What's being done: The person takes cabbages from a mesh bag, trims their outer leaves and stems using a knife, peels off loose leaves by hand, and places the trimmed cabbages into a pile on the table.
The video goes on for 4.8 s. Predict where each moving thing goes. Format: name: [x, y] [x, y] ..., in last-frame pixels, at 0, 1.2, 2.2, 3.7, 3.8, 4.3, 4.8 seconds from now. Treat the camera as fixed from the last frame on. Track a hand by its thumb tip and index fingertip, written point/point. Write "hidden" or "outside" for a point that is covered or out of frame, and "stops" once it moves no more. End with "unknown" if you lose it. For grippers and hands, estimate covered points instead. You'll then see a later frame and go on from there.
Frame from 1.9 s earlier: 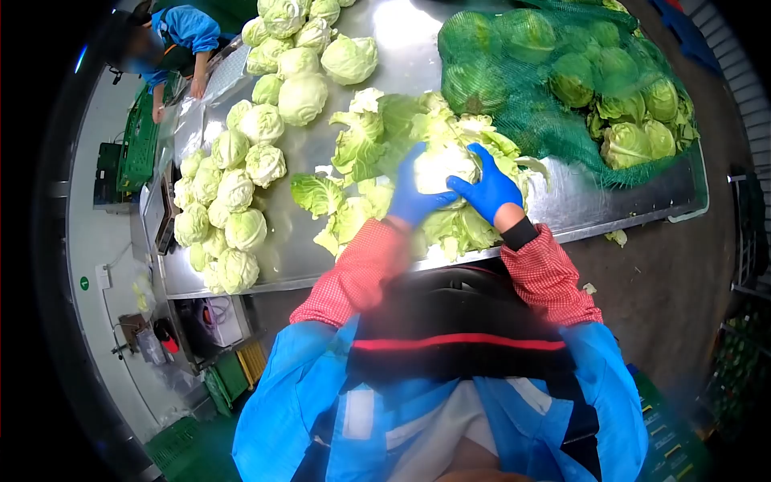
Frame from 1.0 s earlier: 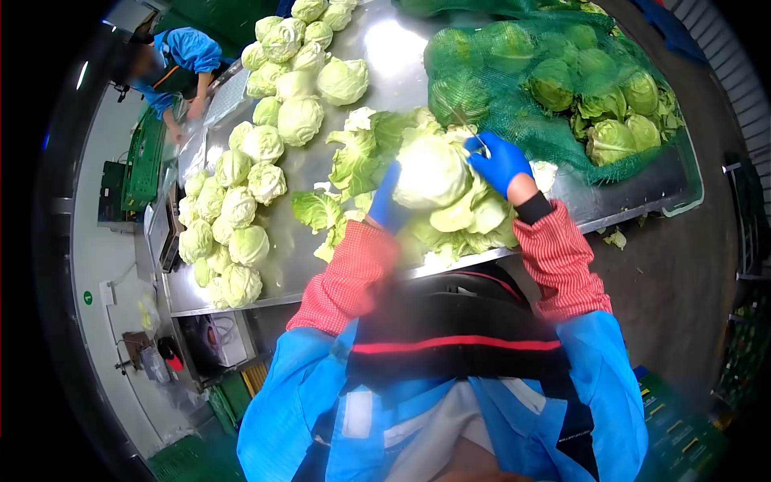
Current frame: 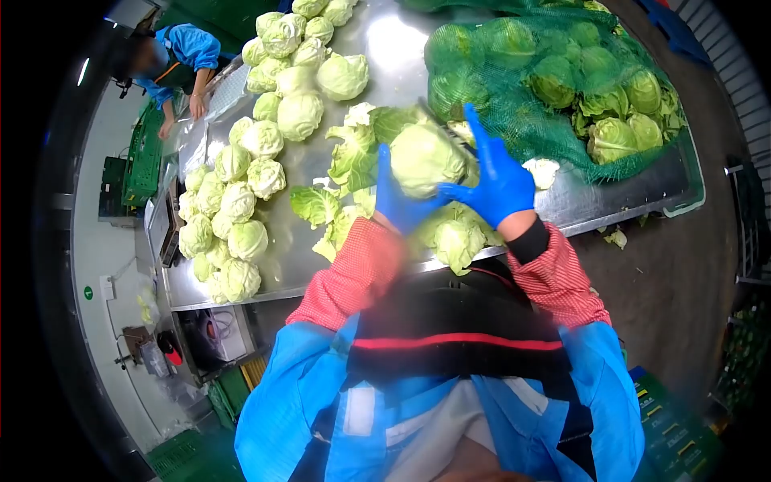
pale green cabbage: [426, 161] [415, 167] [419, 183] [419, 167] [412, 162] [411, 167] [358, 154]
knife: [448, 133] hidden [445, 138] hidden hidden [441, 130] [402, 160]
left hand: [385, 149]/[427, 143] [423, 211]/[373, 147] [425, 199]/[397, 158] [390, 155]/[410, 151] [378, 153]/[409, 149] [362, 142]/[409, 137] [311, 145]/[350, 132]
right hand: [445, 188]/[477, 112] [448, 153]/[434, 182] [438, 164]/[456, 146] [474, 181]/[482, 141] [488, 178]/[503, 141] [434, 172]/[442, 143] [400, 167]/[401, 147]

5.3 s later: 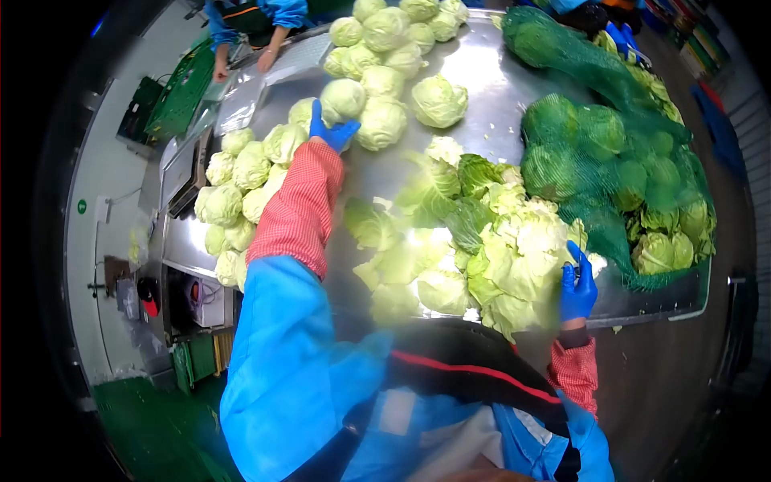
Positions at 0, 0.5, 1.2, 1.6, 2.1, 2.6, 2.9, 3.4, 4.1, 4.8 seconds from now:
pale green cabbage: [653, 254] [653, 254] [653, 254] [653, 254] [653, 254] [653, 254] [653, 254] [629, 262] [489, 227] [505, 225]
knife: hidden hidden hidden hidden hidden hidden hidden hidden [587, 268] [531, 227]
bunch of loose cabbage leaves: [470, 241] [472, 249] [461, 237] [427, 178] [707, 232] [709, 265] [709, 265] [709, 265] hidden hidden
small pale cabbage leaf piece: hidden hidden hidden hidden hidden [741, 285] [703, 238] [657, 245] [612, 240] [612, 240]
left hand: [315, 101]/[337, 109] [382, 228]/[362, 208] [467, 253]/[470, 233] [417, 229]/[407, 208] [740, 250]/[745, 218] [746, 245]/[747, 232] [651, 204]/[645, 206] [654, 244]/[655, 257] [506, 246]/[492, 199] [535, 255]/[511, 202]
right hand: [568, 265]/[576, 247] [556, 283]/[567, 270] [479, 276]/[483, 267] [515, 272]/[546, 239] [741, 306]/[745, 285] [740, 279]/[737, 283] [709, 265]/[710, 260] [667, 268]/[676, 257] [582, 272]/[590, 259] [540, 257]/[539, 255]

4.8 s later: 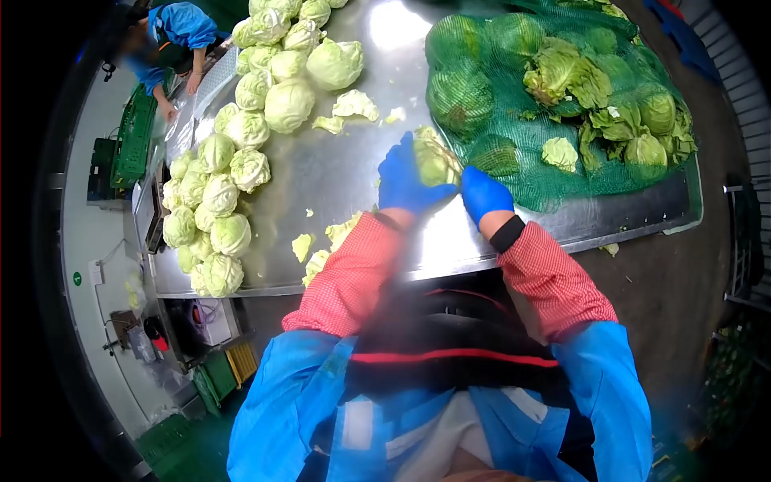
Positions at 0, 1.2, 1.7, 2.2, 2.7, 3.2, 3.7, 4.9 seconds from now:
pale green cabbage: [429, 163] [405, 191] [404, 184] [415, 202] [400, 206] [414, 194] [406, 207] [413, 183]
knife: [448, 157] [407, 153] [424, 146] [420, 162] [447, 147] [426, 158] [458, 138] [433, 141]
cabbage stem with leaves: hidden [414, 173] [381, 173] [332, 195] [319, 218] stops
left hand: [453, 185]/[407, 135] [391, 198]/[379, 161] [386, 208]/[375, 181] [347, 197]/[334, 186] [376, 195]/[373, 174] [399, 201]/[380, 171] [374, 222]/[367, 201] [417, 211]/[388, 154]
right hand: [467, 186]/[468, 184] [426, 189]/[429, 168] [423, 177]/[434, 161] [423, 198]/[423, 176] [441, 173]/[451, 169] [436, 181]/[443, 169] [448, 159]/[460, 157] [423, 167]/[442, 147]

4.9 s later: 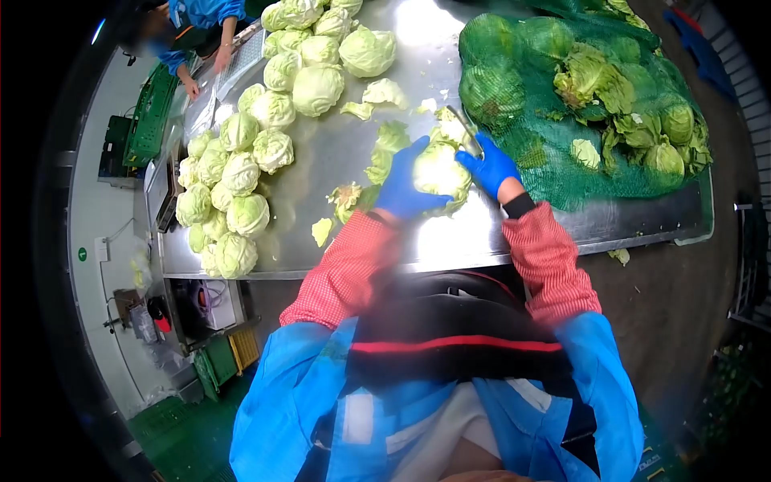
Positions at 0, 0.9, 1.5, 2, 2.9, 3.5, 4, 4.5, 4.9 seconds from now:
pale green cabbage: [440, 175] [416, 174] [428, 170] [433, 160] [412, 169] [424, 172] [396, 165] [435, 185] [438, 179]
knife: [466, 133] [482, 174] [460, 155] [466, 156] [459, 143] [477, 149] [474, 159] [456, 155] [454, 164]
left hand: [448, 199]/[423, 141] [418, 190]/[394, 145] [447, 192]/[404, 150] [445, 170]/[413, 128] [419, 188]/[387, 143] [434, 194]/[400, 140] [394, 164]/[369, 149] [422, 195]/[407, 163] [456, 187]/[412, 154]
right hand: [455, 157]/[474, 139] [480, 203]/[491, 188] [461, 177]/[467, 181] [475, 163]/[479, 162] [466, 176]/[465, 162] [466, 185]/[473, 170] [468, 187]/[474, 159] [461, 175]/[465, 157] [475, 187]/[478, 179]

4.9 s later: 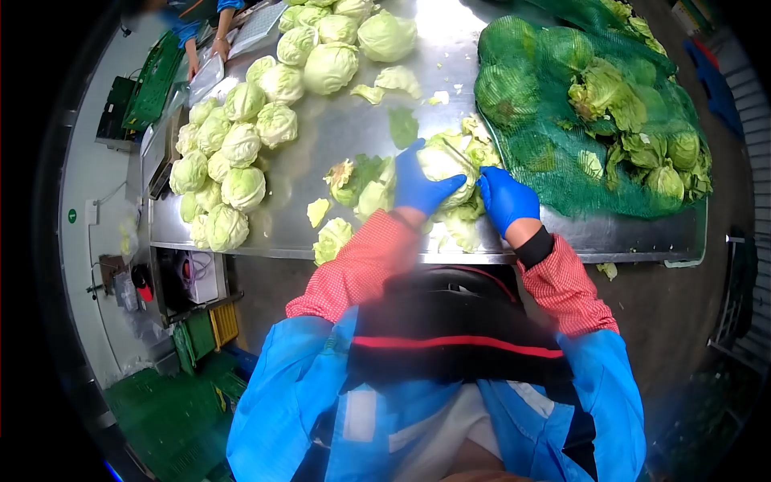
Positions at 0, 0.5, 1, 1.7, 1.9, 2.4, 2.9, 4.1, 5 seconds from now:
pale green cabbage: [445, 171] [445, 171] [448, 174] [433, 186] [432, 180] [432, 164] [444, 166] [399, 169] [404, 179]
knife: [463, 158] [462, 154] [469, 161] [473, 143] [478, 156] [514, 142] [499, 139] hidden [489, 151]
left hand: [462, 181]/[421, 143] [463, 170]/[420, 141] [464, 174]/[426, 141] [448, 205]/[414, 156] [442, 189]/[410, 150] [393, 152]/[426, 143] [416, 162]/[439, 137] [362, 154]/[399, 138] [359, 159]/[407, 149]
right hand: [481, 183]/[485, 177] [486, 172]/[485, 173] [491, 182]/[496, 183] [459, 167]/[482, 152] [471, 191]/[480, 170] [511, 166]/[520, 159] [494, 176]/[494, 162] [408, 174]/[422, 113] [473, 164]/[477, 129]

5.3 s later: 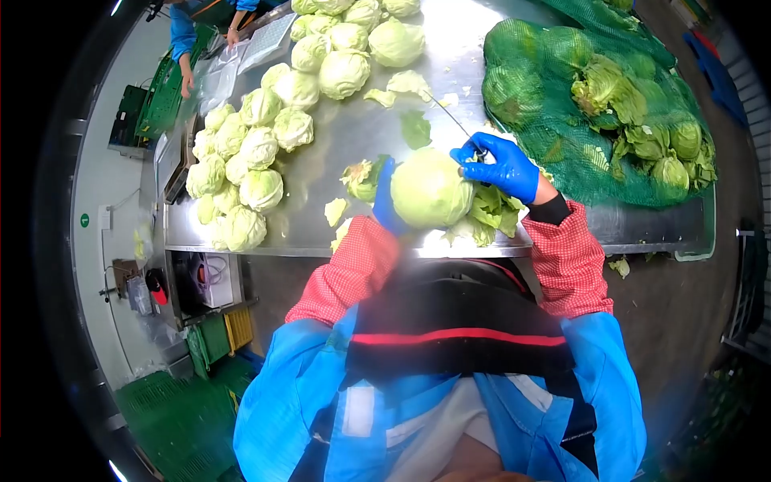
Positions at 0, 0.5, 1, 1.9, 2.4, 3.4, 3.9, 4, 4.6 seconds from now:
pale green cabbage: [431, 188] [416, 165] [414, 166] [222, 104] [227, 87] [255, 60] [280, 40] stops
knife: [459, 127] [506, 138] [460, 128] [438, 146] [427, 168] [404, 159] [612, 153] [653, 157] [600, 151]
left hand: [387, 159]/[435, 153] [377, 153]/[425, 147] [367, 152]/[419, 146] [211, 96]/[204, 104] [228, 75]/[210, 84] [267, 22]/[266, 14] [584, 114]/[590, 107] [569, 131]/[575, 126] [497, 61]/[484, 66]
right hand: [463, 169]/[465, 161] [491, 151]/[516, 118] [458, 170]/[455, 165] [434, 172]/[434, 177] [416, 176]/[422, 180] [411, 184]/[426, 152] [594, 168]/[585, 161] [630, 165]/[620, 158] [593, 140]/[588, 136]

